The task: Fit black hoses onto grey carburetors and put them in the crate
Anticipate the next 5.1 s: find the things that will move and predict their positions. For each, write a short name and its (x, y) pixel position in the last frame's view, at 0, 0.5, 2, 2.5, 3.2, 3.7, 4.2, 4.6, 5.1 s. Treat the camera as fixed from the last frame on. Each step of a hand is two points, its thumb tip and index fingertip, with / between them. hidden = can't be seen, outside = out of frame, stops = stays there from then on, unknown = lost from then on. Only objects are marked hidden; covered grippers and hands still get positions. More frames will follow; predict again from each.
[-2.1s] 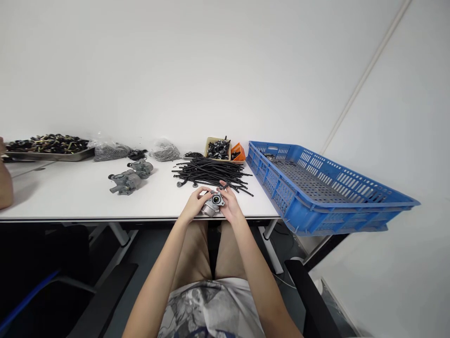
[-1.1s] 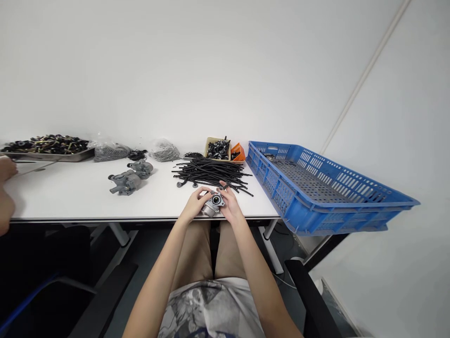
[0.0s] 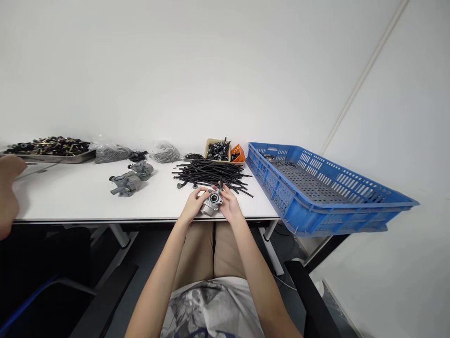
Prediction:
grey metal carburetor: (211, 203) (211, 204) (208, 205) (200, 191) (183, 187) (187, 187) (190, 189) (195, 191) (199, 190)
black rubber hose: hidden hidden hidden hidden hidden (234, 173) (241, 183) (249, 185) (239, 194)
left hand: (212, 192)/(211, 193) (212, 192)/(211, 192) (210, 193)/(211, 195) (193, 180)/(200, 184) (174, 184)/(184, 179) (176, 182)/(190, 179) (179, 183)/(192, 181) (189, 183)/(195, 184) (197, 183)/(194, 182)
right hand: (219, 190)/(221, 184) (219, 191)/(222, 184) (218, 189)/(220, 189) (221, 188)/(221, 184) (234, 186)/(233, 186) (248, 173)/(242, 171) (240, 179)/(238, 174) (223, 202)/(224, 203) (212, 193)/(214, 197)

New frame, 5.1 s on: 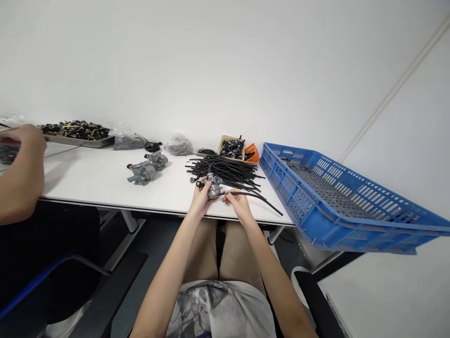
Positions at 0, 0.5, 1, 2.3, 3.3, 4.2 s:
black rubber hose: (255, 195) (252, 193) (255, 194) (255, 208) (249, 192) (255, 196)
right hand: (226, 191)/(228, 195) (228, 191)/(229, 195) (226, 192)/(228, 196) (225, 195)/(227, 199) (237, 189)/(240, 189) (227, 192)/(230, 195)

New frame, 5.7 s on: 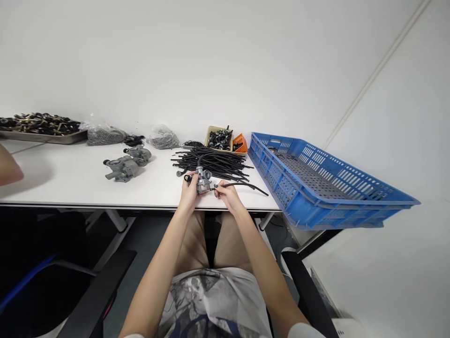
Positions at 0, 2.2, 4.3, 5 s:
black rubber hose: (243, 184) (245, 185) (241, 196) (240, 198)

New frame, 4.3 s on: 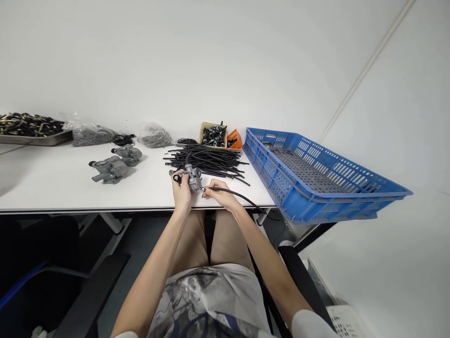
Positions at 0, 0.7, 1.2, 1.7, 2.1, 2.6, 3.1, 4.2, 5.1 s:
grey metal carburetor: (193, 179) (192, 178) (198, 180) (197, 182) (196, 183) (198, 187) (198, 187) (197, 180) (197, 180)
black rubber hose: (236, 193) (234, 195) (219, 173) (211, 169) (209, 167) (207, 165) (205, 165) (205, 169) (204, 170)
left hand: (188, 174)/(185, 172) (188, 174)/(185, 172) (194, 174)/(192, 172) (194, 175)/(194, 173) (189, 175)/(194, 172) (190, 174)/(199, 176) (193, 172)/(202, 178) (198, 174)/(188, 166) (197, 175)/(188, 167)
right hand: (203, 188)/(210, 190) (202, 187)/(210, 189) (205, 182)/(214, 180) (205, 183)/(213, 174) (203, 185)/(208, 177) (203, 199)/(207, 167) (203, 193)/(207, 168) (204, 186)/(207, 184) (206, 186)/(208, 184)

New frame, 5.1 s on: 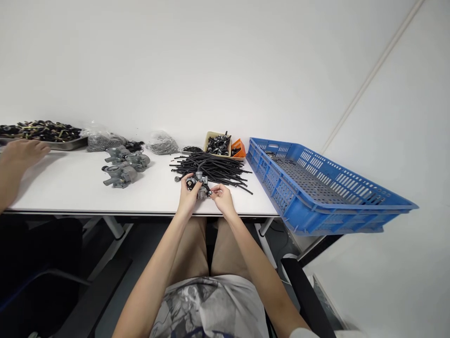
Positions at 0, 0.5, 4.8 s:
grey metal carburetor: (201, 187) (200, 186) (273, 155)
left hand: (202, 181)/(193, 174) (192, 180)/(192, 177) unknown
right hand: (210, 193)/(211, 191) (199, 198)/(206, 178) (276, 158)/(276, 151)

